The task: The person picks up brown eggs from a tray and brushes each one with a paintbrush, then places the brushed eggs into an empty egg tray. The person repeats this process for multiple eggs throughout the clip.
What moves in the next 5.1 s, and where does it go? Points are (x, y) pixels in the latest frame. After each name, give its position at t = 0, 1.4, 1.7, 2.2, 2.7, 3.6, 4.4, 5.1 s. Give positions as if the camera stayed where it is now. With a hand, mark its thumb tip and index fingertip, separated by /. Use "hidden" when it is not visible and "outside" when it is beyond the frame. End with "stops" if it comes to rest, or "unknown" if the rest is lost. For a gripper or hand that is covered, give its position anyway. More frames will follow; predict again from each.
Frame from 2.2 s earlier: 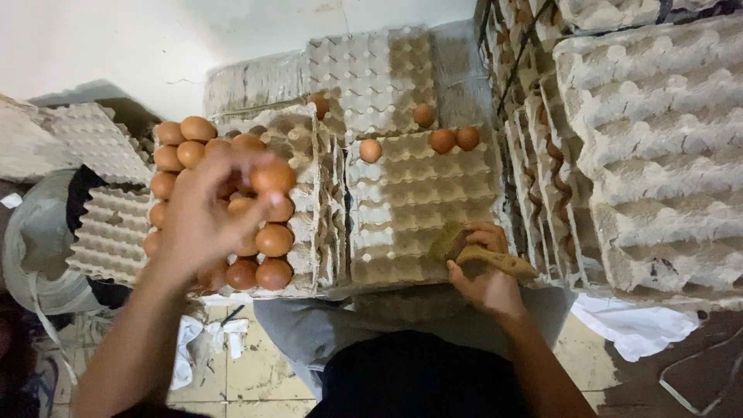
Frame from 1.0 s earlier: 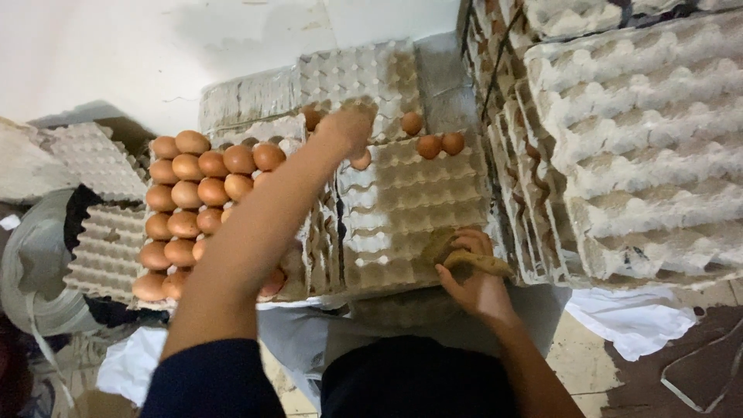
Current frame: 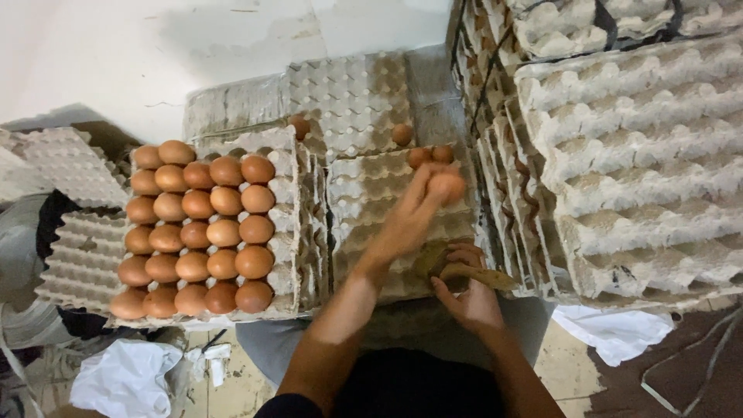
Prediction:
wooden-handled paintbrush: (461, 268) (458, 257) (450, 258) (441, 260) (438, 270) (446, 271) (475, 278) (442, 278)
brown egg: (447, 187) (384, 250) (384, 255) (378, 253) (383, 249) (390, 254) stops
left hand: (444, 179)/(453, 167) (390, 266)/(384, 233) (389, 270)/(387, 240) (378, 262)/(385, 234) (373, 248)/(391, 230) (381, 253)/(401, 241) (389, 266)/(395, 235) (404, 268)/(396, 241)
right hand: (435, 274)/(447, 276) (422, 266)/(449, 246) (413, 266)/(436, 245) (406, 267)/(428, 247) (405, 276)/(425, 255) (410, 274)/(433, 256) (426, 285)/(460, 266) (407, 280)/(427, 264)

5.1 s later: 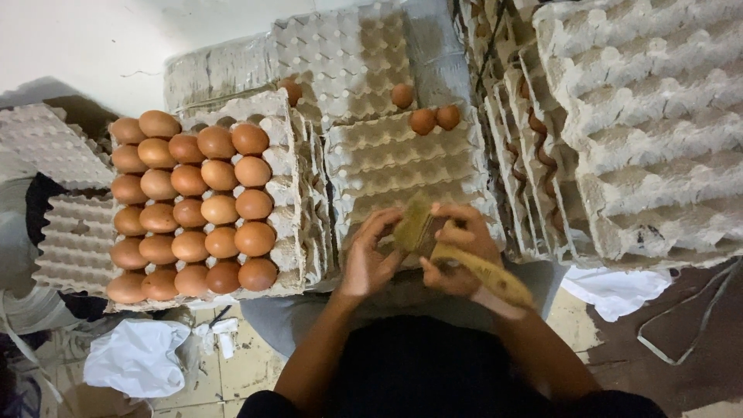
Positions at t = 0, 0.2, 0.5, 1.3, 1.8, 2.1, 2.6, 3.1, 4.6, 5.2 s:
wooden-handled paintbrush: (455, 252) (470, 226) (479, 229) (475, 221) (460, 225) (462, 224) (460, 224) (463, 223) (487, 242) (470, 246)
brown egg: (401, 232) (407, 231) (406, 232) (380, 269) (211, 90) (242, 100) (233, 100) (220, 100) stops
brown egg: (421, 121) (421, 121) (421, 121) (421, 121) (421, 121) (421, 121) (421, 121) (421, 112) (389, 213) (383, 221)
left hand: (413, 243)/(404, 215) (413, 243)/(404, 214) (406, 242)/(404, 217) (380, 288)/(380, 248) (230, 106)/(219, 75) (235, 102)/(243, 93) (341, 62)/(348, 36) (426, 119)/(424, 105) (374, 215)/(385, 190) (370, 221)/(384, 200)
right hand: (417, 255)/(439, 238) (437, 228)/(461, 213) (443, 232)/(472, 216) (444, 230)/(462, 211) (435, 235)/(448, 216) (439, 234)/(451, 214) (435, 232)/(450, 225) (437, 231)/(449, 228) (443, 247)/(475, 222) (422, 255)/(453, 230)

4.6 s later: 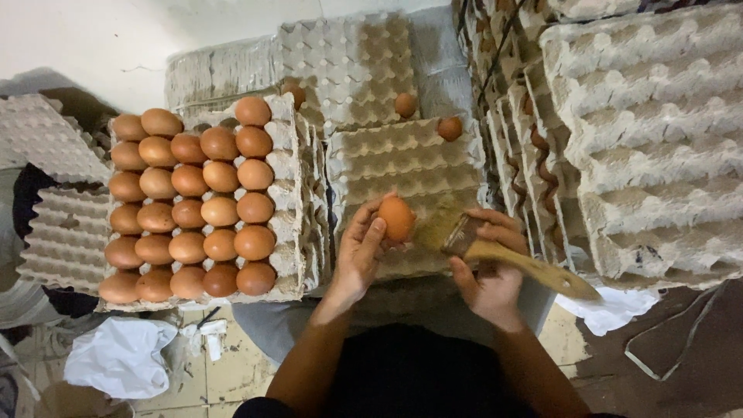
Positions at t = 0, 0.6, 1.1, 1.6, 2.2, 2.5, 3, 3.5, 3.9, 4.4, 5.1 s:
wooden-handled paintbrush: (493, 252) (478, 255) (458, 251) (454, 271) (454, 256) (459, 252) (453, 276) (478, 265) (483, 246) (488, 225) (463, 236)
brown egg: (395, 219) (388, 226) (393, 236) (389, 228) (388, 228) (391, 231) (392, 229) (388, 235) (401, 241) (399, 268) (173, 91)
left hand: (380, 221)/(391, 196) (375, 227)/(390, 206) (376, 232)/(396, 215) (382, 231)/(396, 210) (373, 226)/(394, 204) (377, 230)/(395, 209) (380, 232)/(396, 211) (385, 248)/(383, 217) (412, 257)/(399, 225) (408, 292)/(386, 248) (184, 105)/(173, 72)
right hand: (450, 255)/(483, 231) (429, 262)/(462, 238) (422, 250)/(449, 233) (409, 281)/(433, 256) (413, 260)/(445, 241) (422, 250)/(451, 237) (409, 275)/(436, 262) (430, 268)/(463, 250) (438, 251)/(470, 234) (451, 228)/(471, 215) (437, 242)/(449, 233)

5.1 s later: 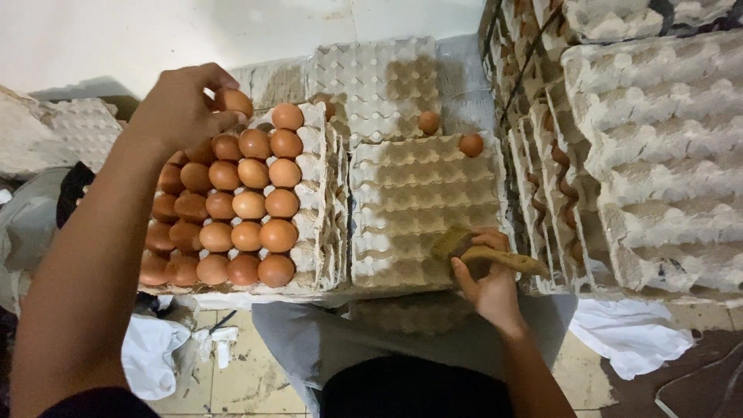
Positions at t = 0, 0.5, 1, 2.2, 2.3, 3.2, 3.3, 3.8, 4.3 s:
wooden-handled paintbrush: (483, 253) (482, 254) (483, 257) (483, 260) (481, 261) (515, 267) (508, 284) (506, 260) (477, 291)
brown egg: (234, 104) (256, 116) hidden (265, 126) stops
brown egg: (470, 144) (470, 144) (470, 144) (460, 147) (443, 170) (415, 250) (411, 250) (416, 253) (410, 246)
left hand: (238, 118)/(233, 89) (252, 117)/(259, 107) (333, 78)/(331, 56) (443, 130)/(468, 136) (428, 159)/(459, 159) (423, 259)/(421, 239) (423, 262)/(422, 238) (419, 267)/(421, 240) (396, 240)/(419, 234)
right hand: (458, 258)/(470, 250) (460, 261)/(475, 243) (457, 263)/(474, 246) (455, 262)/(471, 252) (452, 261)/(472, 247) (463, 262)/(507, 248) (447, 285)/(487, 260) (460, 263)/(495, 246) (431, 290)/(466, 274)

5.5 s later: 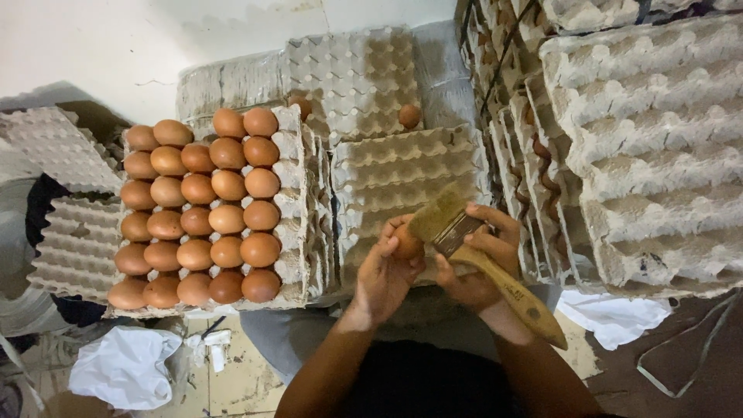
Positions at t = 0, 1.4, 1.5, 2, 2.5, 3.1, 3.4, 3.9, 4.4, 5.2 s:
wooden-handled paintbrush: (478, 258) (483, 261) (498, 255) (504, 262) (456, 240) (455, 242) (453, 243) (455, 245) (470, 245) (463, 243)
brown egg: (405, 240) (409, 234) (412, 237) (414, 230) (278, 276) (194, 128) (194, 132) stops
left hand: (395, 237)/(413, 220) (396, 232)/(422, 220) (399, 230)/(427, 215) (415, 243)/(408, 215) (292, 297)/(272, 264) (197, 134)/(192, 114) (199, 130)/(193, 122) (190, 180)/(176, 160) (389, 280)/(355, 244) (402, 276)/(363, 237)
right hand: (434, 256)/(471, 245) (440, 257)/(474, 248) (454, 255)/(490, 244) (449, 269)/(489, 248) (432, 251)/(443, 250) (433, 255)/(444, 236) (431, 256)/(443, 238) (429, 255)/(438, 252) (467, 266)/(483, 245) (460, 269)/(495, 250)

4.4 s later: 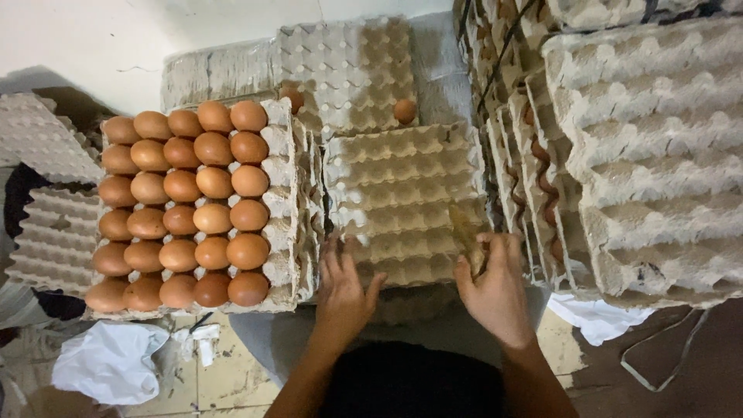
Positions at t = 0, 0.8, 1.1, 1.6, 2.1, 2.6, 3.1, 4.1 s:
wooden-handled paintbrush: (467, 238) (458, 236) (474, 235) (492, 251) (391, 258) (297, 271) (286, 271) (391, 251)
cardboard egg tray: (406, 204) (402, 206) (401, 208) (368, 203) (202, 187) (166, 197) (156, 199) (335, 98)
left hand: (384, 273)/(349, 237) (398, 270)/(358, 230) (373, 268)/(336, 225) (311, 291)/(281, 244) (93, 276)/(60, 231) (54, 237)/(46, 205) (40, 247)/(33, 214) (333, 233)/(286, 187)
right hand: (463, 260)/(480, 239) (455, 263)/(490, 243) (465, 266)/(493, 240) (466, 269)/(498, 233) (362, 289)/(379, 223) (288, 300)/(294, 231) (278, 302)/(284, 232) (384, 233)/(397, 197)

